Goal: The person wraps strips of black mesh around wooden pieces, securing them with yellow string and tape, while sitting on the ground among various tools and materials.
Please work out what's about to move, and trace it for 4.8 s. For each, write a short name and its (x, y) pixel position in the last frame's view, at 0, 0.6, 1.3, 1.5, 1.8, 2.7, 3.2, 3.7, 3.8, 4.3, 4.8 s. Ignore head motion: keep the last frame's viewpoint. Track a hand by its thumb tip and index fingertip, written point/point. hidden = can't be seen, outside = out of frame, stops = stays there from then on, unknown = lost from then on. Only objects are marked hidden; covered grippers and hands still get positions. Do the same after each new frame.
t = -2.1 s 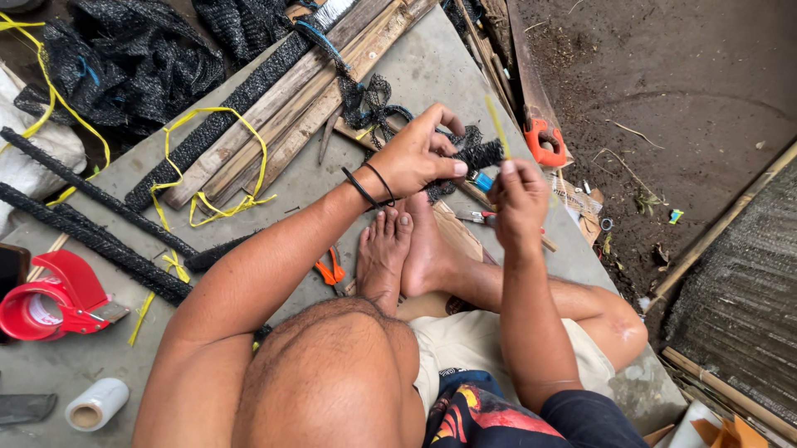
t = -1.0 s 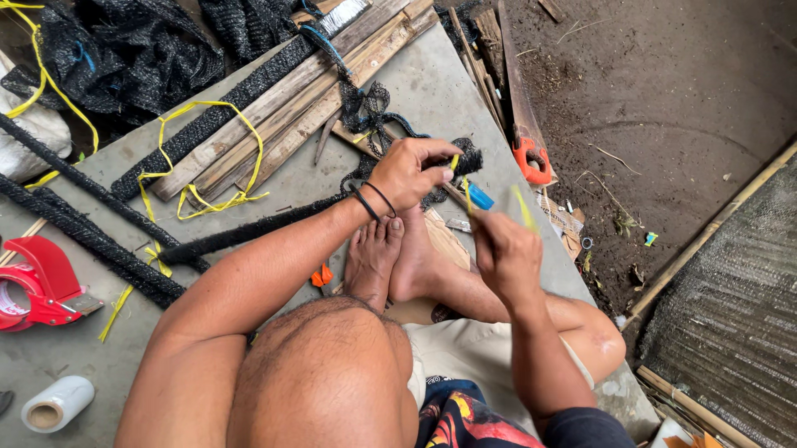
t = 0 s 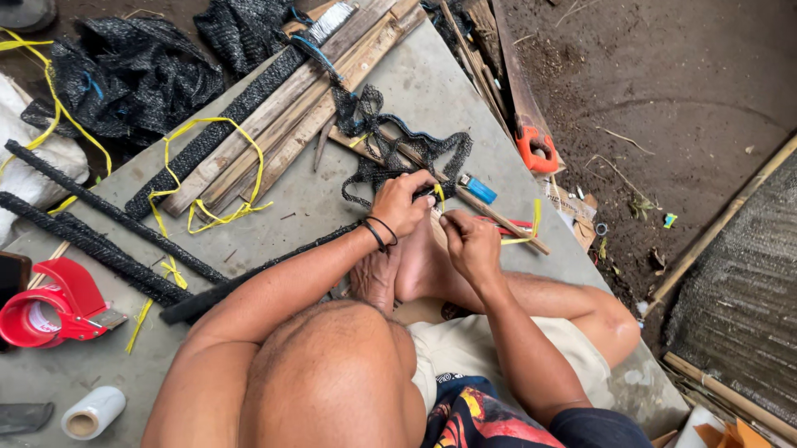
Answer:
black mesh-wrapped stick: (311, 246) (306, 250) (280, 260) (271, 259) (258, 264) (251, 269) stops
short yellow string: (513, 240) (513, 244) (545, 176) (519, 149) (442, 200) (415, 146) (433, 203) (433, 210) (433, 211) (430, 226) (419, 153)
left hand: (433, 197)/(436, 181) (428, 214)/(432, 198) (445, 189)/(444, 185) (446, 184)/(448, 185) (442, 179)/(447, 179) (430, 175)/(426, 174) (435, 186)/(445, 170) (446, 197)/(449, 189) (446, 194)/(447, 187) (453, 166)/(447, 179) (413, 87)/(418, 105)
right hand: (445, 218)/(447, 218) (440, 230)/(443, 231) (459, 192)/(468, 191) (448, 178)/(456, 175) (437, 167)/(442, 157) (443, 188)/(441, 186) (450, 191)/(452, 200) (450, 194)/(449, 196) (451, 196)/(450, 194) (447, 192)/(452, 189) (452, 190)/(456, 191)

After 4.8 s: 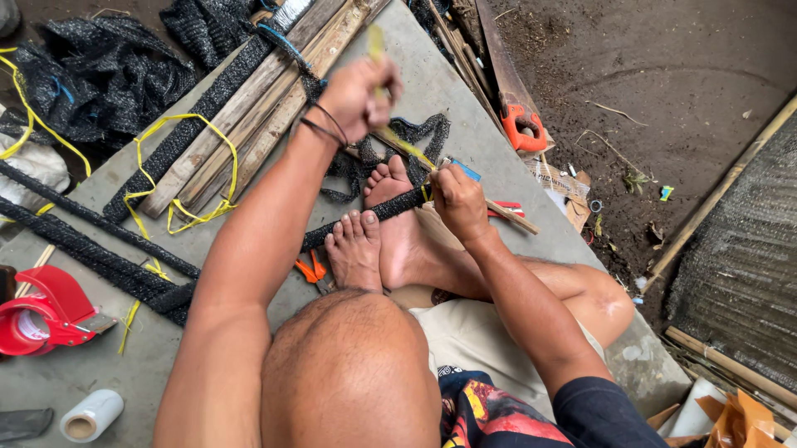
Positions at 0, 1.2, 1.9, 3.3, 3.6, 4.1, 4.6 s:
short yellow string: (396, 141) (417, 148) (415, 146) (426, 152) (428, 148) (449, 125) (466, 114)
left hand: (386, 72)/(392, 90) (421, 153)/(403, 149) (414, 147)/(400, 145) (436, 133)/(415, 129) (440, 136)/(418, 136) (424, 126)/(416, 93) (423, 186)/(432, 141)

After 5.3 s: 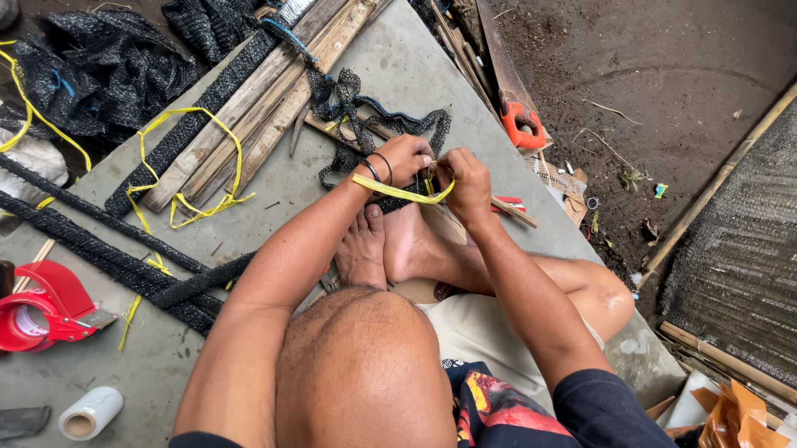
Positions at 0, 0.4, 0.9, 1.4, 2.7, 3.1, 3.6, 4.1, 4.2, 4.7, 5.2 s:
black mesh-wrapped stick: (239, 266) (239, 266) (239, 266) (239, 266) (239, 266) (239, 266) (239, 266) (239, 266) (239, 266) (314, 234) (298, 194)
short yellow string: (417, 198) (424, 213) (452, 235) (382, 247) (326, 173) (326, 177) (325, 181) (305, 152) (281, 164) (273, 179) (273, 179)
red utility knife: (504, 204) (504, 204) (504, 204) (504, 204) (460, 232) (435, 228) (426, 226) (462, 179) (467, 196) (452, 222) (452, 222)
left hand: (428, 158)/(429, 159) (412, 147)/(410, 143) (428, 142)/(426, 147) (446, 160)/(427, 147) (421, 163)/(414, 157) (422, 166)/(416, 161) (424, 169)/(420, 160) (382, 108)/(376, 109) (358, 136)/(353, 135) (368, 159)/(366, 144) (348, 83)/(343, 74)
right hand: (436, 167)/(443, 164) (440, 213)/(448, 212) (442, 187)/(436, 200) (450, 213)/(449, 196) (445, 196)/(449, 182) (423, 198)/(440, 168) (417, 196)/(435, 167) (448, 188)/(456, 166) (450, 196)/(454, 175) (413, 186)/(412, 176) (446, 123)/(443, 125)

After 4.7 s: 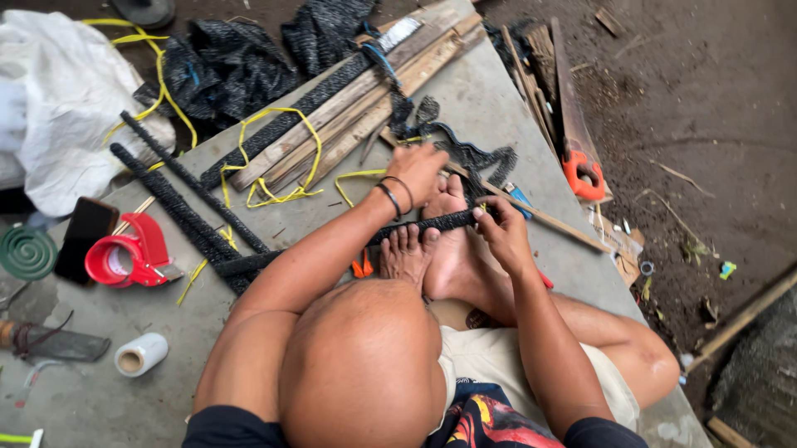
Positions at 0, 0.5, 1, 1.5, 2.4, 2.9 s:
black mesh-wrapped stick: (389, 233) (382, 195) (378, 83) (193, 171) (210, 192) (210, 192)
left hand: (440, 179)/(440, 166) (447, 107)/(444, 99) (353, 90)/(320, 77) (200, 147)/(175, 140) (281, 143)/(272, 126) (349, 117)/(346, 99)
right hand: (477, 211)/(477, 202) (520, 158)/(517, 160) (446, 201)/(450, 191) (392, 259)/(386, 249) (415, 237)/(406, 231) (481, 172)/(479, 169)

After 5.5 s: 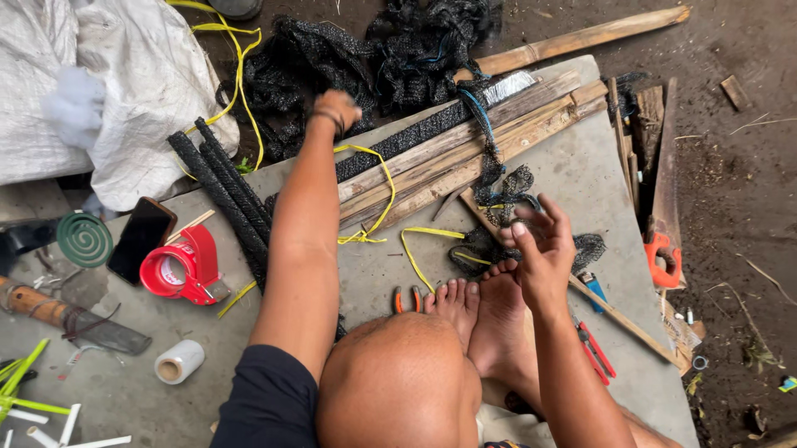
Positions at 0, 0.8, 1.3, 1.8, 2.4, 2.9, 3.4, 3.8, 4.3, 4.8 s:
wide black mesh strip: (318, 75) (409, 131) (512, 195) (503, 248) (485, 224) (497, 259) (562, 298) (551, 294) (544, 294) (540, 295)
right hand: (520, 225)/(544, 194) (524, 286)/(523, 270) (541, 303)/(558, 274) (604, 398)/(606, 393) (615, 371)/(616, 370) (598, 377)/(619, 359) (595, 360)/(636, 346) (598, 346)/(614, 333) (595, 335)/(595, 324) (583, 335)/(587, 328)

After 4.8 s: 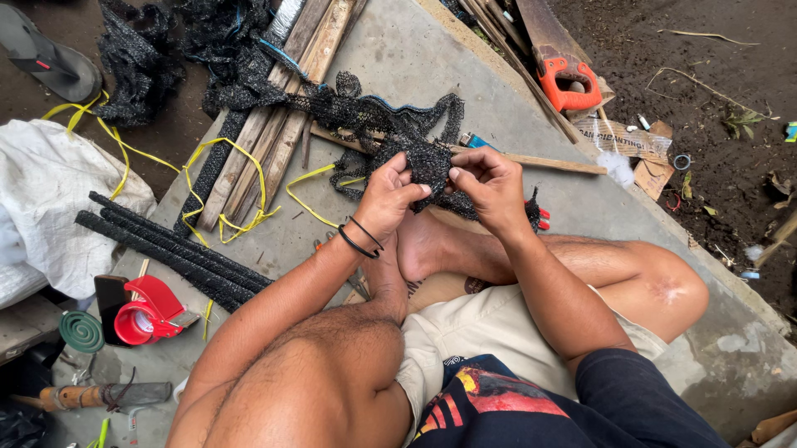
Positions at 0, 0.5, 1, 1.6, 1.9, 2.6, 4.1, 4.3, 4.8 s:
wide black mesh strip: (426, 162) (410, 163) (404, 164) (406, 164) (407, 165) (398, 161) (395, 163) (392, 163) (388, 159)
left hand: (428, 189)/(433, 159) (426, 184)/(430, 176) (420, 182)/(422, 170) (422, 187)/(426, 174) (416, 188)/(419, 168) (419, 179)/(422, 169) (418, 180)/(426, 168) (416, 179)/(430, 168) (413, 170)/(422, 159)

